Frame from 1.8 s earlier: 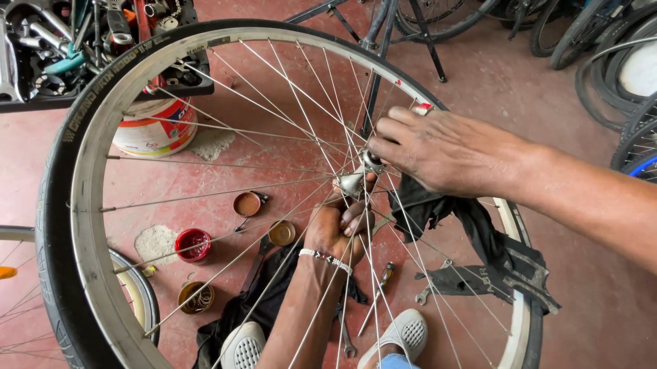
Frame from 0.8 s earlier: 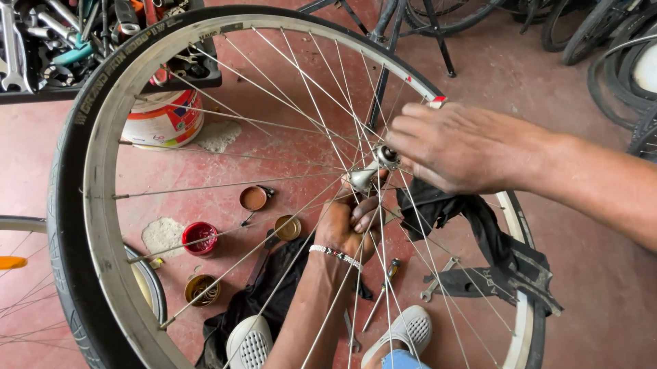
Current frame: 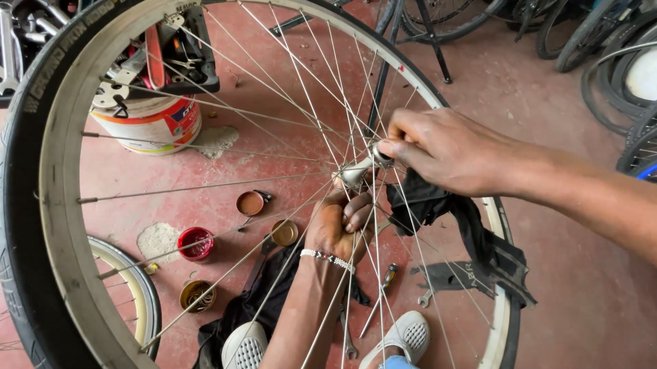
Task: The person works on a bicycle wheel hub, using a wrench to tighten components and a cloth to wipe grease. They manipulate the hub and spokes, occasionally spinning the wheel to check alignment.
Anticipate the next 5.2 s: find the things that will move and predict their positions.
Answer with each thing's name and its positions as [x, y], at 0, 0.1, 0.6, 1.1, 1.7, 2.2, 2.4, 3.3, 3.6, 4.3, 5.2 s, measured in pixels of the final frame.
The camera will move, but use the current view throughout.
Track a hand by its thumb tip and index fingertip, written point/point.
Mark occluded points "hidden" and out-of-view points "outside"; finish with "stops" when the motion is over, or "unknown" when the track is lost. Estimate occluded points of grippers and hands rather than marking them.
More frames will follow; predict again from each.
bicycle wheel with silver rim and black tire: [328, 184] [330, 185] [343, 195] [351, 192] [346, 197] [353, 200] [349, 200] [342, 196] [346, 202] [326, 201] [330, 198]
dark rag with gray stripes: [472, 231] [472, 231] [472, 231] [472, 231] [472, 231] [472, 231] [472, 231] [472, 231] [472, 231] [413, 177] [412, 180]
left hand: [348, 178]/[351, 177] [350, 177]/[353, 176] [355, 186]/[373, 172] [358, 187]/[367, 169] [351, 188]/[364, 179] [348, 189]/[365, 179] [345, 186]/[364, 179] [339, 184]/[359, 184] [344, 198]/[359, 184] [339, 194]/[358, 193] [332, 188]/[358, 192]
right hand: [392, 148]/[405, 156] [397, 151]/[402, 147] [380, 149]/[403, 167] [376, 141]/[373, 142] [378, 151]/[384, 156] [380, 154]/[380, 158] [383, 160]/[383, 162] [407, 149]/[423, 149] [431, 127]/[427, 136] [405, 133]/[418, 142] [393, 170]/[399, 166]

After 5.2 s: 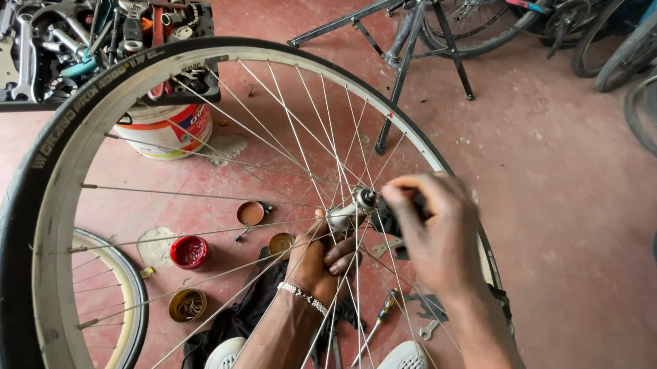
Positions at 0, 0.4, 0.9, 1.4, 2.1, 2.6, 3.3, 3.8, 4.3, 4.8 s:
dark rag with gray stripes: [395, 215] [460, 285] stops
left hand: [327, 209]/[353, 215] [334, 221]/[352, 221] [332, 224]/[352, 215] [328, 219]/[351, 209] [334, 218]/[343, 215] [329, 215]/[339, 210] [332, 220]/[344, 215] [330, 217]/[343, 213] [331, 215]/[344, 211] [332, 212]/[333, 221]
right hand: [386, 195]/[393, 191] [364, 201]/[371, 205] [376, 201]/[378, 199] [402, 186]/[402, 164] [390, 196]/[382, 180] [388, 202]/[377, 190] [380, 214]/[369, 190] [383, 215]/[373, 188] [366, 199]/[381, 205] [387, 165]/[396, 228]

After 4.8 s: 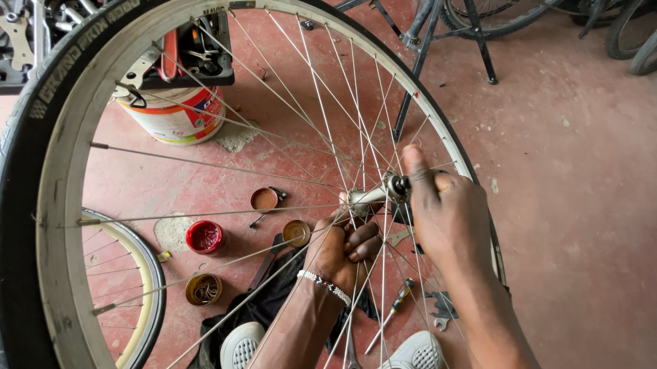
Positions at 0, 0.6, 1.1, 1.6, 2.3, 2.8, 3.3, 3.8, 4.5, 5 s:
small black axle nut: [401, 184] [386, 175] [388, 177] [379, 168] [392, 175] [385, 176] hidden hidden hidden [384, 173]
left hand: [353, 199]/[354, 209] [341, 196]/[357, 193] [344, 198]/[367, 193] [339, 196]/[366, 188] [346, 201]/[358, 198] [345, 199]/[356, 198] [346, 198]/[360, 197] [346, 199]/[364, 196] [347, 201]/[366, 196] [345, 195]/[344, 205]
right hand: [419, 150]/[423, 219] [398, 195]/[390, 164] [394, 188]/[393, 172] [382, 181]/[382, 162] [381, 189]/[393, 160] [382, 190]/[382, 159] [387, 180]/[398, 176] [379, 184]/[399, 172] [381, 182]/[404, 185] [371, 183]/[383, 164]

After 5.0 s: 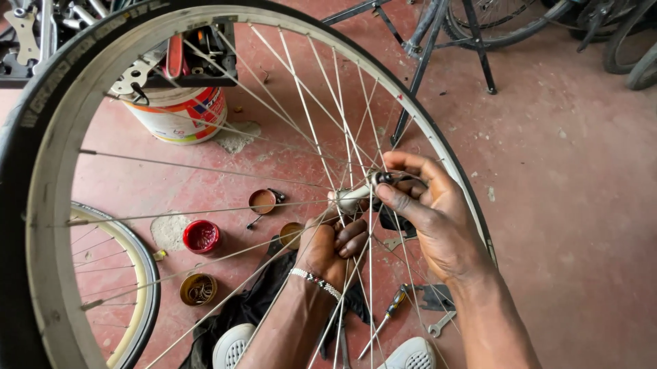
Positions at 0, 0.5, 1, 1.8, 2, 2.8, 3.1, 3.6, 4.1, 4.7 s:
bicycle wheel with silver rim and black tire: [326, 203] [331, 204] [335, 208] [330, 205] [333, 206] [341, 203] [337, 202] [367, 210] [350, 214] [349, 217]
small black axle nut: [384, 178] [385, 181] [389, 184] [391, 184] hidden hidden hidden hidden [344, 205] [344, 205]
left hand: [345, 199]/[344, 210] [347, 201]/[349, 211] [352, 206]/[350, 220] [346, 209]/[356, 207] [346, 205]/[360, 203] [347, 194]/[346, 206] [340, 190]/[349, 203] [317, 231]/[314, 225] [267, 263]/[259, 252] [260, 253]/[257, 242]
right hand: [370, 188]/[382, 169] [392, 187]/[398, 174] [381, 196]/[388, 175] [395, 201]/[395, 178] [385, 187]/[397, 186] [397, 170]/[409, 186] [376, 217]/[402, 219] [387, 211]/[393, 210] [362, 224]/[374, 212] [358, 229]/[371, 216]

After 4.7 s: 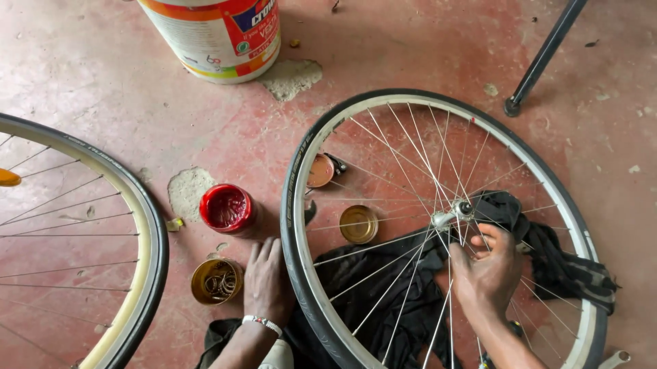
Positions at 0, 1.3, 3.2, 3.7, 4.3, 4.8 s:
bicycle wheel with silver rim and black tire: [443, 228] [443, 240] [456, 248] stops
large black cloth: [375, 302] hidden [448, 342] stops
flat black cone wrench with reddish handle: hidden hidden hidden [426, 300] [414, 230] [418, 268]
steel combination wrench: hidden hidden outside outside [512, 343] [493, 236]
right hand: [456, 250]/[481, 231] [438, 244]/[449, 229] outside unknown

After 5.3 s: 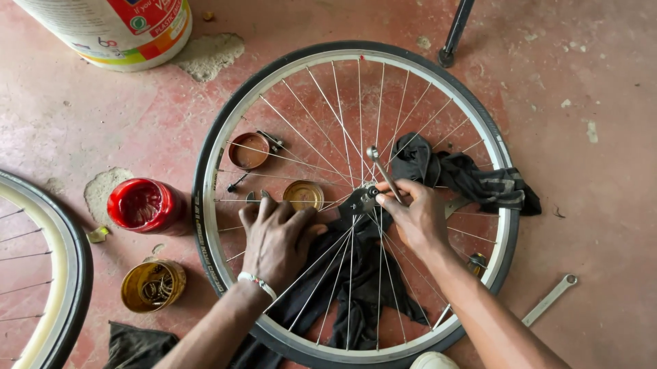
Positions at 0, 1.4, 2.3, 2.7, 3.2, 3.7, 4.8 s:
flat black cone wrench with reddish handle: [331, 213] [335, 156] [332, 189] stops
steel combination wrench: [388, 180] [393, 169] [397, 175] [425, 176] [422, 187] [421, 189] [400, 228]
left hand: [327, 228]/[316, 214] [324, 133]/[306, 106] [307, 191]/[294, 185] [315, 195]/[304, 189] [318, 189]/[305, 188] [316, 189]/[303, 188] [325, 201]/[300, 185]
right hand: [381, 203]/[378, 191] [377, 198]/[384, 185] [391, 185]/[391, 197] [427, 167]/[431, 163] [431, 181]/[441, 175] [443, 183]/[455, 181] [411, 244]/[413, 252]

